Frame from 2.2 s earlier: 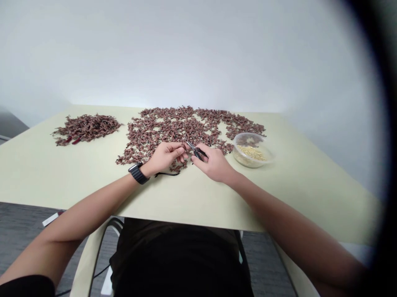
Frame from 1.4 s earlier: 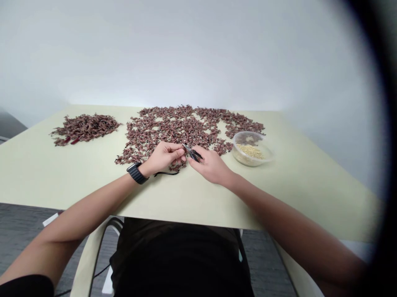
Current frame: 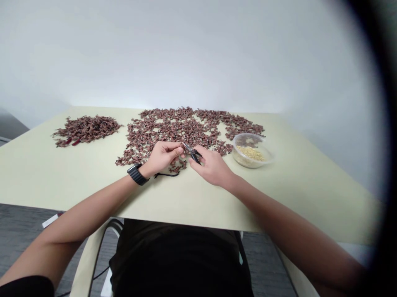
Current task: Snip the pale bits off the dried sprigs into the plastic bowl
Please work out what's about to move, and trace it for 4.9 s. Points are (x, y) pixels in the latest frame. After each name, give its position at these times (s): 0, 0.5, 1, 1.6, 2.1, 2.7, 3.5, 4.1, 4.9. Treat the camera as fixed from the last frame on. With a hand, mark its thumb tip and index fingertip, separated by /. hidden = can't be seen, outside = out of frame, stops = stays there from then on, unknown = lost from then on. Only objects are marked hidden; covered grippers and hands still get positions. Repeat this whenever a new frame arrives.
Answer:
left hand: (186, 150)/(184, 157) (185, 151)/(184, 156) (183, 150)/(181, 157) (185, 151)/(184, 158) (183, 151)/(182, 157) (183, 150)/(180, 158) (186, 151)/(184, 160) (177, 150)/(185, 145) (184, 151)/(176, 158)

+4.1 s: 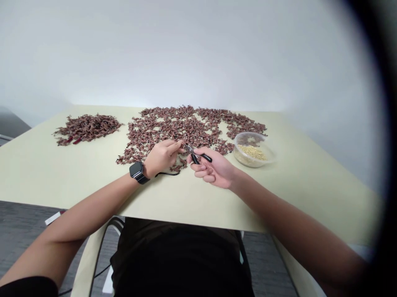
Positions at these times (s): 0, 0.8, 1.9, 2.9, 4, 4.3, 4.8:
left hand: (178, 149)/(186, 144) (184, 150)/(177, 157) (185, 151)/(180, 158) (181, 149)/(180, 158) (176, 150)/(185, 148) (179, 149)/(182, 152) (181, 150)/(177, 158)
right hand: (194, 152)/(192, 164) (195, 159)/(197, 155) (195, 159)/(200, 159) (197, 158)/(199, 156) (195, 156)/(193, 164) (195, 156)/(197, 159) (197, 159)/(198, 156)

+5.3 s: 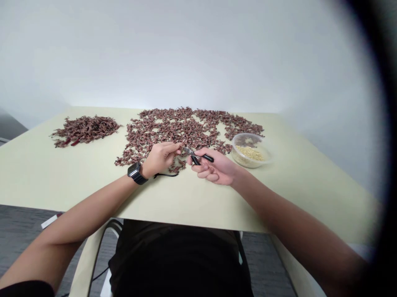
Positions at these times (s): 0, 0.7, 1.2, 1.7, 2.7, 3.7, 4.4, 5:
left hand: (175, 151)/(184, 150) (180, 151)/(177, 158) (177, 152)/(179, 157) (177, 150)/(179, 156) (179, 151)/(177, 158) (178, 150)/(178, 157) (181, 151)/(180, 159) (175, 150)/(175, 157)
right hand: (195, 156)/(192, 165) (195, 160)/(198, 157) (192, 162)/(198, 162) (193, 159)/(196, 163) (193, 161)/(199, 163) (194, 159)/(198, 159) (191, 161)/(197, 163) (193, 160)/(198, 160)

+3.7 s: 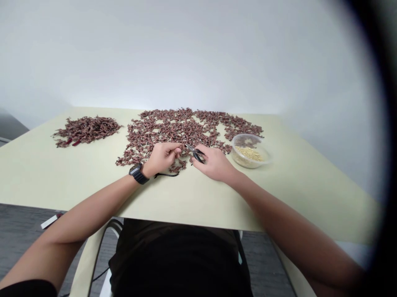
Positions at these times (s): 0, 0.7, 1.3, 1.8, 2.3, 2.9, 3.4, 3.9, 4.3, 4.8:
left hand: (178, 150)/(179, 158) (181, 151)/(181, 159) (176, 150)/(175, 157) (177, 151)/(179, 157) (176, 152)/(183, 154) (175, 151)/(184, 151) (175, 152)/(184, 154) (175, 152)/(185, 152) (175, 153)/(185, 151) (176, 153)/(182, 156)
right hand: (194, 160)/(198, 160) (191, 162)/(197, 163) (193, 160)/(198, 160) (197, 160)/(196, 154) (195, 161)/(197, 160) (195, 160)/(200, 161) (199, 161)/(198, 156) (194, 162)/(198, 164) (197, 156)/(193, 164) (198, 159)/(197, 151)

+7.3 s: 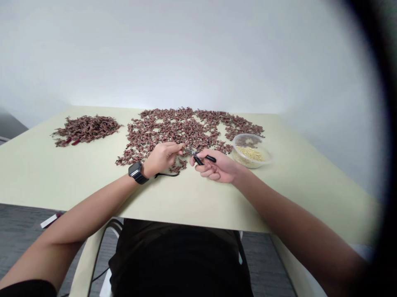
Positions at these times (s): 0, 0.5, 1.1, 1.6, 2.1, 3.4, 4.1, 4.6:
left hand: (176, 151)/(187, 150) (174, 152)/(182, 155) (176, 151)/(184, 153) (174, 151)/(182, 154) (175, 153)/(181, 157) (178, 153)/(178, 159) stops
right hand: (197, 158)/(194, 166) (196, 162)/(196, 163) (194, 162)/(196, 164) (194, 160)/(198, 162) (198, 160)/(198, 156) (198, 160)/(198, 154) (197, 162)/(196, 165) (198, 163)/(200, 162)

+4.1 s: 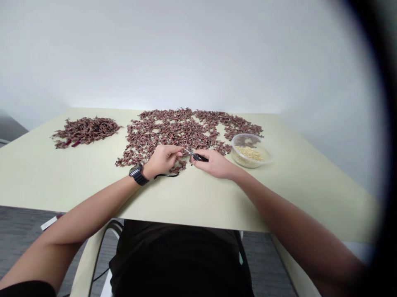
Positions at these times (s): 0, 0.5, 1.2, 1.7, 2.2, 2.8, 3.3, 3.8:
black-handled pliers with silver jaws: (194, 155) (194, 154) (193, 154) (195, 151) (197, 158) (201, 167) stops
small reddish-brown dried sprig: (184, 149) (184, 150) (184, 149) (136, 125) hidden hidden hidden hidden
small reddish-brown dried sprig: hidden hidden hidden hidden hidden (165, 146) (162, 135) (157, 129)
left hand: (177, 154)/(178, 161) (178, 153)/(177, 160) (179, 153)/(181, 158) (141, 126)/(139, 131) (129, 124)/(127, 118) (167, 148)/(171, 147) (165, 140)/(165, 139) (161, 135)/(161, 125)
right hand: (196, 163)/(195, 165) (198, 163)/(199, 162) (195, 163)/(193, 165) (196, 158)/(195, 161) (197, 164)/(200, 159) (208, 143)/(210, 143) unknown

